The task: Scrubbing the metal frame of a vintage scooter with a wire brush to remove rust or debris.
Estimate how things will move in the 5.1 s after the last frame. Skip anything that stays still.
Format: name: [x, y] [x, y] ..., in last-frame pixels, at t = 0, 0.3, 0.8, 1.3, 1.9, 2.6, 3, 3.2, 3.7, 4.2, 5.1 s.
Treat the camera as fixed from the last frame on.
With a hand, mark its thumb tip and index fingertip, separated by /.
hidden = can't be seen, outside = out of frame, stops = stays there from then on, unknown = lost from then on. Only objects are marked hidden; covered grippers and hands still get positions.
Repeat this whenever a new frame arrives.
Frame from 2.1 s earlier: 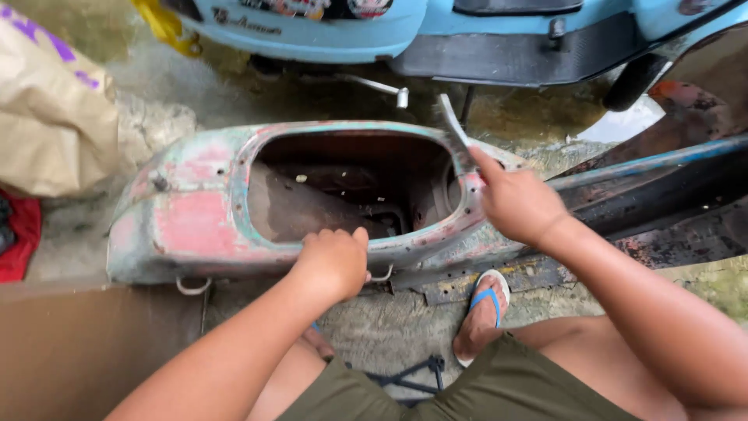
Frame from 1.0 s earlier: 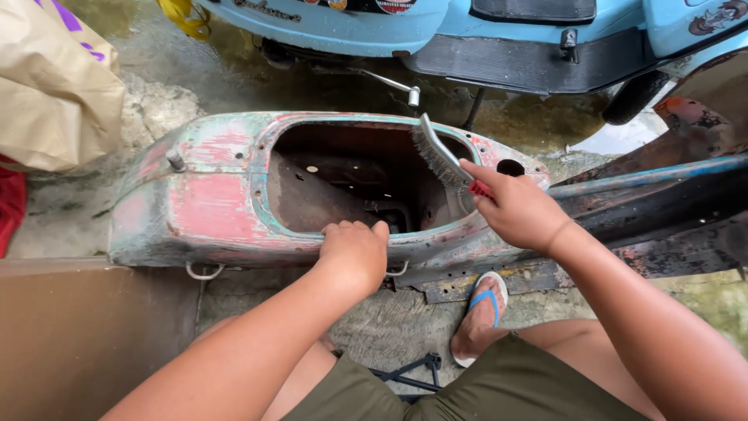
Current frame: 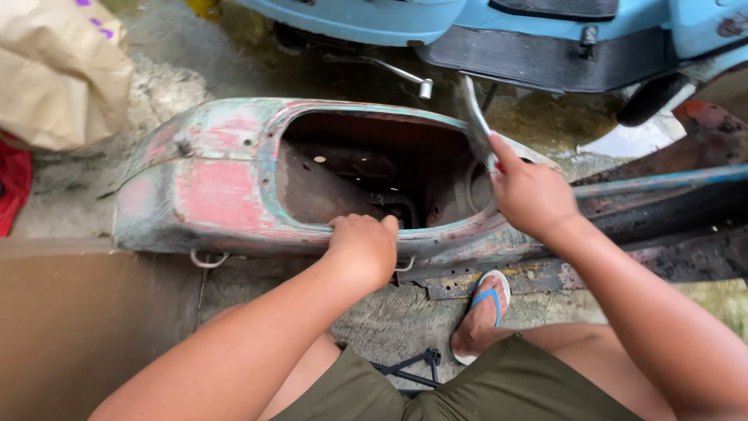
wire brush with red handle: [484, 130] [426, 92] [522, 153] [533, 180] [537, 177] [525, 146] [556, 177] [550, 176] [532, 161] [531, 149] [502, 133]
left hand: [385, 260]/[374, 233] [387, 266]/[373, 233] [391, 269]/[375, 242] [387, 273]/[371, 241] [388, 273]/[370, 243] [393, 270]/[371, 245] [418, 283]/[412, 233] [412, 280]/[409, 227] [406, 275]/[392, 236] [411, 272]/[397, 233] [420, 279]/[416, 226]
right hand: [499, 176]/[492, 139] [438, 132]/[433, 97] [542, 198]/[531, 154] [556, 231]/[544, 183] [560, 220]/[544, 178] [539, 189]/[532, 147] [581, 217]/[562, 176] [574, 217]/[558, 174] [555, 203]/[544, 165] [560, 189]/[543, 148] [512, 182]/[507, 140]

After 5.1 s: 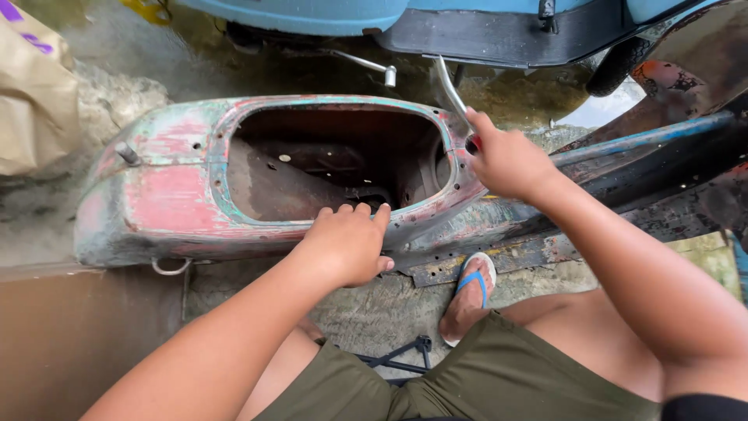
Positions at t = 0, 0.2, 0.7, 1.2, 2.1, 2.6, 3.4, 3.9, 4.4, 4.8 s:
wire brush with red handle: [459, 109] [461, 94] [489, 122] [486, 139] [471, 113] [483, 153] [470, 137] [486, 168] [482, 150] [445, 90]
left hand: [389, 262]/[382, 210] [385, 258]/[381, 206] [414, 321]/[418, 259] [406, 339]/[406, 277] [395, 279]/[380, 240] [404, 333]/[393, 283] [398, 327]/[389, 285] [403, 352]/[390, 312] [399, 353]/[385, 311] [404, 329]/[387, 292]
right hand: [474, 157]/[466, 115] [481, 133]/[470, 99] [511, 164]/[496, 120] [505, 192]/[498, 142] [483, 160]/[479, 111] [504, 208]/[496, 154] [492, 188]/[479, 144] [509, 224]/[496, 171] [503, 200]/[492, 152] [464, 133]/[453, 88]

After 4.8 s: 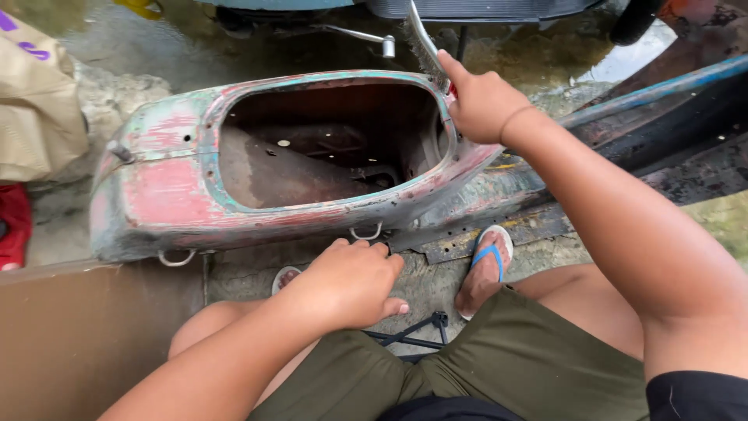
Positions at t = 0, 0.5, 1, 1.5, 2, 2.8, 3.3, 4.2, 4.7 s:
wire brush with red handle: [434, 54] [447, 91] [487, 134] [477, 100] [455, 49] [444, 135] [455, 126] [459, 78] [452, 67]
left hand: [406, 310]/[388, 273] [403, 312]/[383, 278] [397, 324]/[381, 289] [401, 316]/[383, 282] [399, 283]/[380, 253] [384, 295]/[377, 256] [391, 311]/[374, 275] [385, 292]/[366, 264] [379, 297]/[359, 272]
right hand: [457, 99]/[443, 51] [476, 146]/[461, 97] [521, 192]/[502, 135] [504, 152]/[485, 101] [484, 90]/[462, 43] [500, 197]/[462, 154] [505, 186]/[468, 134] [498, 133]/[469, 89] [467, 124]/[461, 73]

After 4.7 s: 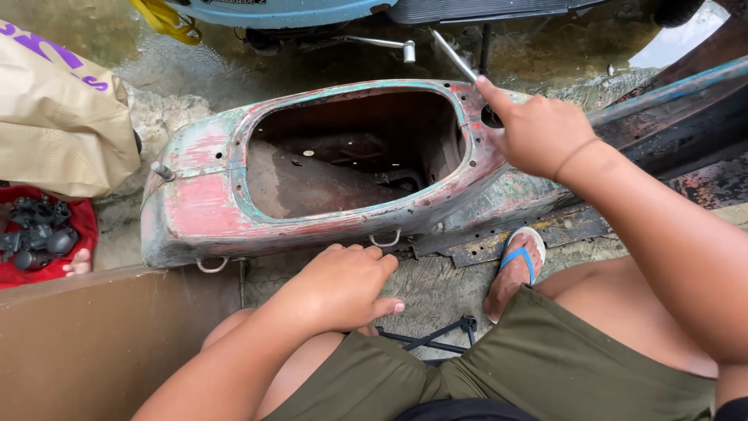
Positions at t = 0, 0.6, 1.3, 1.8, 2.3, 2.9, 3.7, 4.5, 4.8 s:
wire brush with red handle: [470, 74] [517, 87] [512, 99] [509, 90] [510, 83] [518, 83] [507, 84] [485, 82] [498, 90]
right hand: [486, 131]/[479, 79] [554, 119]/[541, 84] [552, 129]/[535, 110] [542, 112]/[526, 93] [544, 110]/[527, 85] [557, 110]/[542, 85] [545, 117]/[528, 87] [514, 115]/[505, 90] [530, 124]/[522, 101]

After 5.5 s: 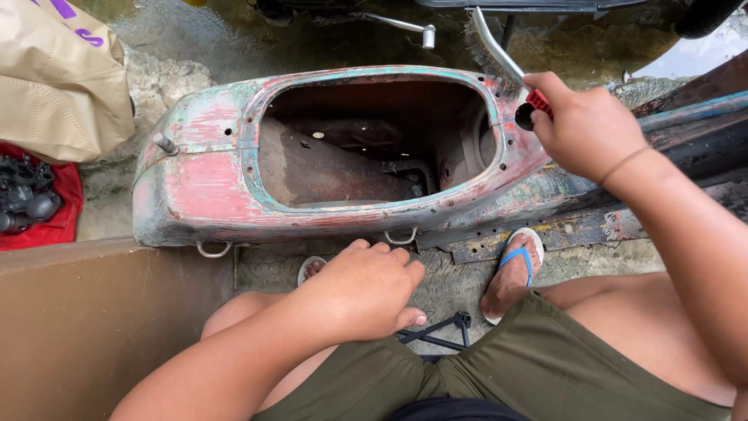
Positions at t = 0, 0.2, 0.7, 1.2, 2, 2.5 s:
wire brush with red handle: [512, 69] [549, 95] [557, 100] [555, 99] [521, 75] [515, 79]
right hand: [538, 114]/[532, 82] [587, 134]/[574, 102] [601, 143]/[582, 106] [598, 136]/[582, 102] [545, 134]/[539, 102] [548, 147]/[533, 102]

